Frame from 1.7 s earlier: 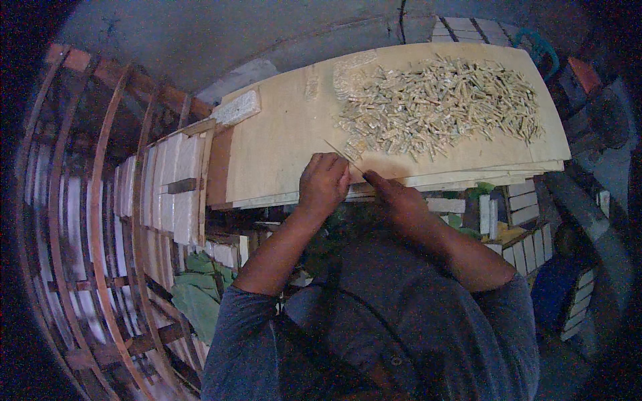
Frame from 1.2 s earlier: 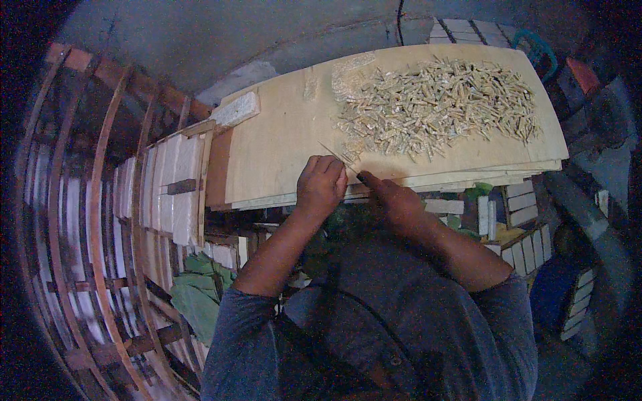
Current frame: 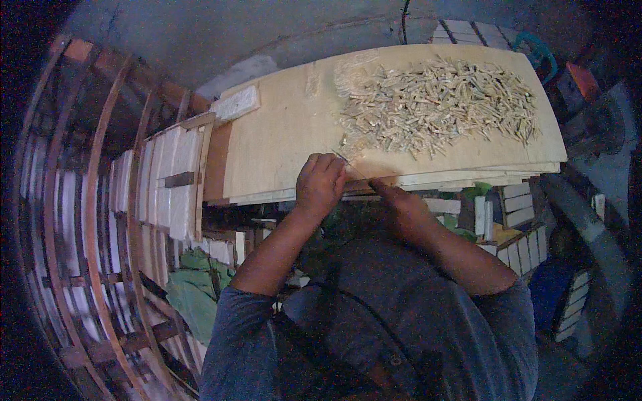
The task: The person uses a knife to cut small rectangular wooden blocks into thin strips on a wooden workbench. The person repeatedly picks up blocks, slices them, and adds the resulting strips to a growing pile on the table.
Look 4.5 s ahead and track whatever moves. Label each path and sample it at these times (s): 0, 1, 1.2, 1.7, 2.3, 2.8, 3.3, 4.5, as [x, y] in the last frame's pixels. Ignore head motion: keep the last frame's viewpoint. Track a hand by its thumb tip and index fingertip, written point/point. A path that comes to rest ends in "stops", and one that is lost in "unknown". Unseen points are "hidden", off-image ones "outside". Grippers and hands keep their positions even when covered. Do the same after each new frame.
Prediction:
knife with black and yellow handle: [367, 179] [470, 164] [480, 170] [475, 178] [393, 186] [376, 169] [356, 161] [356, 169]
bunch of thin cut strips: [349, 154] [388, 100] [409, 73] hidden hidden hidden hidden hidden
left hand: [341, 173]/[341, 165] [391, 112]/[384, 92] [415, 87]/[409, 68] [403, 109]/[392, 80] [343, 177]/[326, 144] [351, 173]/[331, 144] [346, 173]/[348, 160] [342, 175]/[342, 165]
right hand: [385, 211]/[375, 183] [472, 192]/[477, 166] [480, 198]/[487, 175] [476, 209]/[483, 187] [415, 207]/[406, 183] [391, 192]/[386, 169] [374, 188]/[365, 162] [377, 205]/[366, 171]

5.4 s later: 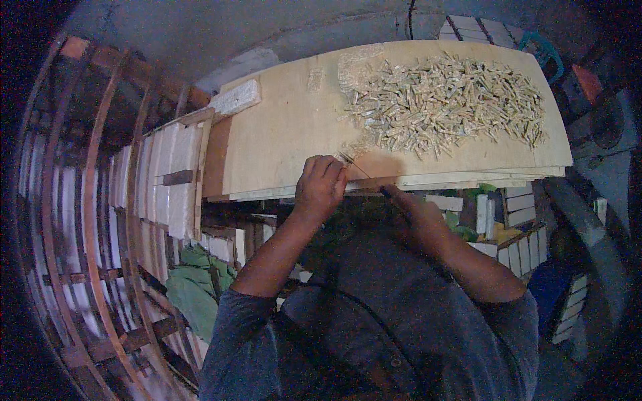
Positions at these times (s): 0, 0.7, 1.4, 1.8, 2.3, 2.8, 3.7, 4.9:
knife with black and yellow handle: [377, 184] [387, 166] [486, 173] [505, 196] [446, 191] [421, 147] [363, 170] [352, 167]
bunch of thin cut strips: [352, 150] [365, 133] [388, 101] [471, 60] hidden hidden hidden hidden
left hand: [341, 174]/[342, 165] [341, 175]/[339, 165] [389, 115]/[383, 88] [478, 76]/[466, 45] [352, 98]/[330, 80] [352, 172]/[335, 144] [348, 170]/[348, 161] [339, 174]/[341, 164]
right hand: [395, 217]/[385, 189] [401, 200]/[396, 170] [487, 201]/[495, 178] [501, 226]/[511, 204] [457, 220]/[458, 197] [432, 175]/[429, 150] [380, 195]/[372, 169] [375, 199]/[362, 171]

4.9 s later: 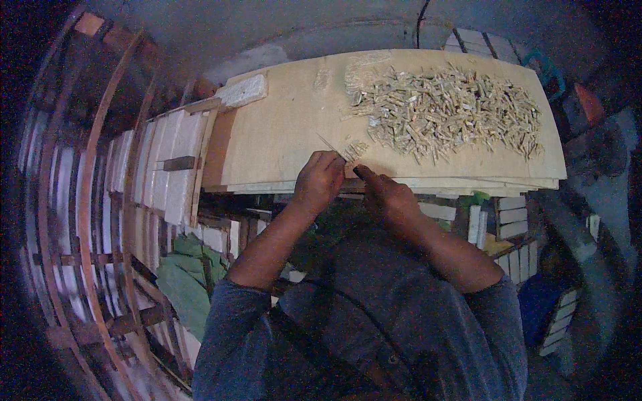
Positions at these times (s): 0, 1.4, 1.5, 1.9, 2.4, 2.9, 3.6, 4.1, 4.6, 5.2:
knife with black and yellow handle: [353, 166] [353, 167] [355, 168] [361, 171] [364, 176] [434, 131] [484, 178] [411, 171] [381, 164] [392, 171]
small pale block: hidden hidden hidden hidden hidden hidden [335, 85] [338, 150] [349, 151] [350, 157]
bunch of thin cut strips: [355, 149] [355, 149] [355, 149] [355, 149] [355, 149] [366, 124] hidden hidden hidden hidden
left hand: [339, 173]/[342, 163] [341, 157]/[340, 161] [342, 157]/[341, 161] [345, 155]/[343, 162] [344, 157]/[346, 168] [369, 128]/[366, 129] [343, 86]/[336, 81] [339, 165]/[326, 145] [354, 165]/[343, 145] [354, 169]/[345, 146]
right hand: [373, 199]/[362, 171] [369, 196]/[360, 167] [372, 196]/[363, 168] [379, 198]/[370, 172] [378, 201]/[373, 176] [441, 164]/[444, 139] [484, 208]/[491, 187] [426, 198]/[422, 173] [389, 186]/[386, 166] [403, 196]/[399, 170]

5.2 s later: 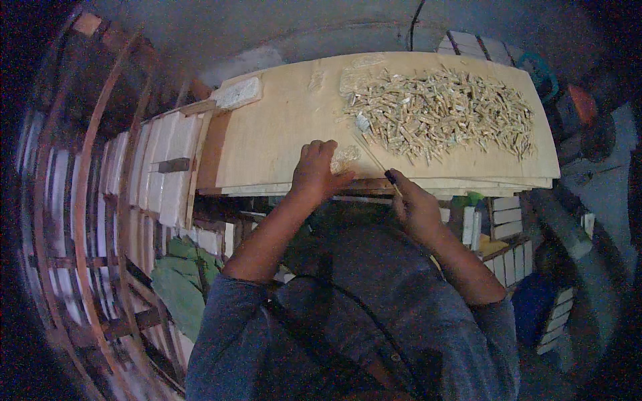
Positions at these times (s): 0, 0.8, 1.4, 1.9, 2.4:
knife with black and yellow handle: [385, 171] [372, 169] [365, 166] [369, 174] [377, 182]
left hand: [347, 170]/[338, 147] [351, 165]/[352, 156] [349, 164]/[350, 159] stops
right hand: [396, 196]/[392, 171] [388, 200]/[380, 171] [382, 197]/[373, 172] [385, 206]/[377, 176] [390, 219]/[384, 186]

